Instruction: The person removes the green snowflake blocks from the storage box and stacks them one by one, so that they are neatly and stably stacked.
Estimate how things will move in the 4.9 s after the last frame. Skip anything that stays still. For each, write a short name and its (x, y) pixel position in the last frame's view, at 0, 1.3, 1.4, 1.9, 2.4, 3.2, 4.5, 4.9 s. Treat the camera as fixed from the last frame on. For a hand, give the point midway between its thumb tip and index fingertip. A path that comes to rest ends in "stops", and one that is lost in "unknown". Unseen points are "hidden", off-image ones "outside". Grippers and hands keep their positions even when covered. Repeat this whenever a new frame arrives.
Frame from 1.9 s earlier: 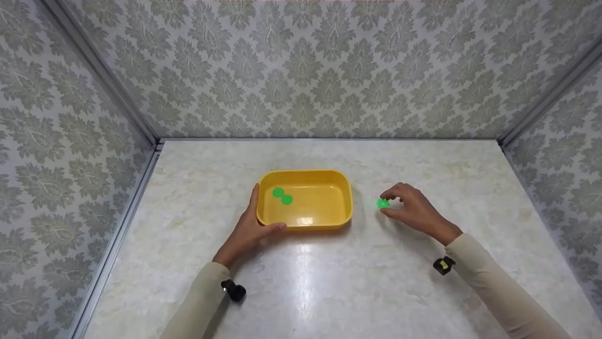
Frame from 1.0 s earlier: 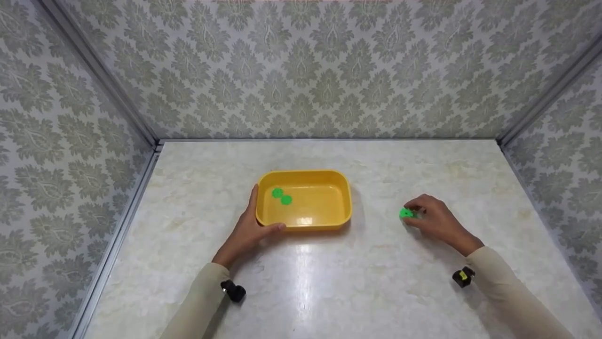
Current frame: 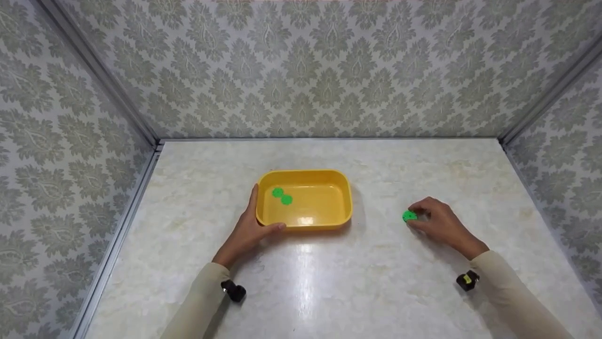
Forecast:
right hand: (401, 214) (366, 199) (363, 199) (344, 197) (330, 194) (308, 196) (287, 205) (285, 208)

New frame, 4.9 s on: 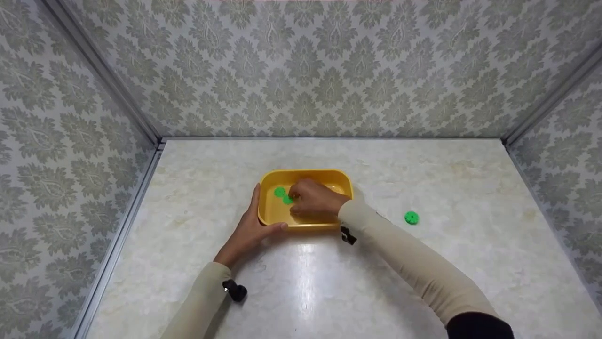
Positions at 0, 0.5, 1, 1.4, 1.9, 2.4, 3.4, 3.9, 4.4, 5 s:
green snowflake block: (288, 200) (288, 200) (286, 200) (287, 200) (293, 198) (300, 198) (316, 200) (327, 200) (337, 200) (352, 199)
right hand: (287, 207) (286, 203) (285, 203) (285, 202) (288, 199) (294, 199) (310, 201) (321, 201) (330, 202) (344, 200)

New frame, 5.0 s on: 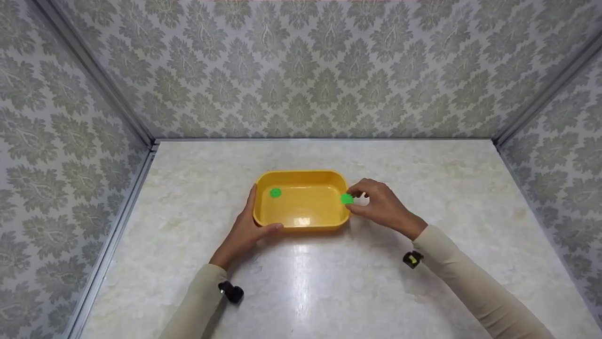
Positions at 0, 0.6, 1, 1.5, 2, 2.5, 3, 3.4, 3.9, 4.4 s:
green snowflake block: (347, 199) (368, 200) (377, 201) (383, 207) (393, 209) (401, 212) (407, 214) stops
right hand: (339, 200) (360, 201) (370, 203) (376, 207) (385, 209) (394, 211) (400, 214) stops

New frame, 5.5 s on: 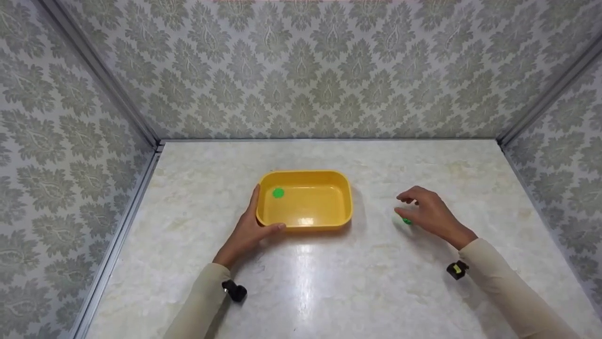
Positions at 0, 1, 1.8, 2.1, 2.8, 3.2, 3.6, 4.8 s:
right hand: (389, 203) (385, 203) (353, 197) (339, 195) (316, 196) (309, 195) (298, 194) (282, 195)

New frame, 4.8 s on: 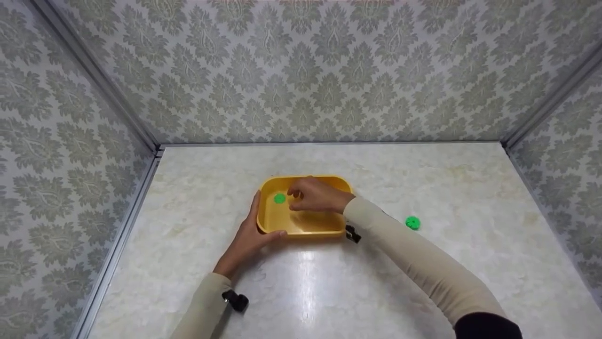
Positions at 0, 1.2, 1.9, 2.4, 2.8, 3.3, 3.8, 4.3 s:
green snowflake block: (279, 199) (280, 199) (280, 203) (280, 204) (289, 205) (301, 205) (312, 205) (323, 205)
right hand: (283, 201) (277, 202) (277, 206) (277, 204) (284, 206) (296, 206) (307, 207) (318, 207)

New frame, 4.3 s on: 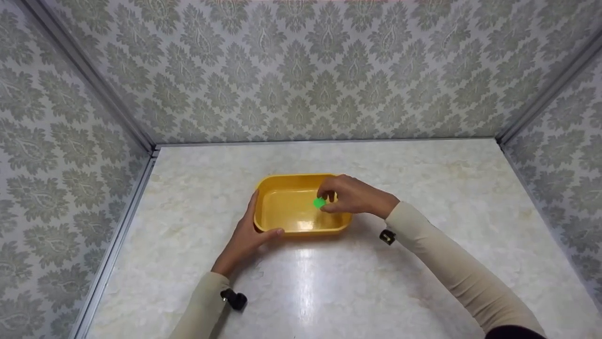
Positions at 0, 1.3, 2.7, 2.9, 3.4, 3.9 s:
green snowflake block: (320, 202) (335, 202) (353, 205) (356, 204) (365, 205) (378, 206)
right hand: (315, 205) (330, 205) (347, 207) (350, 207) (360, 208) (371, 209)

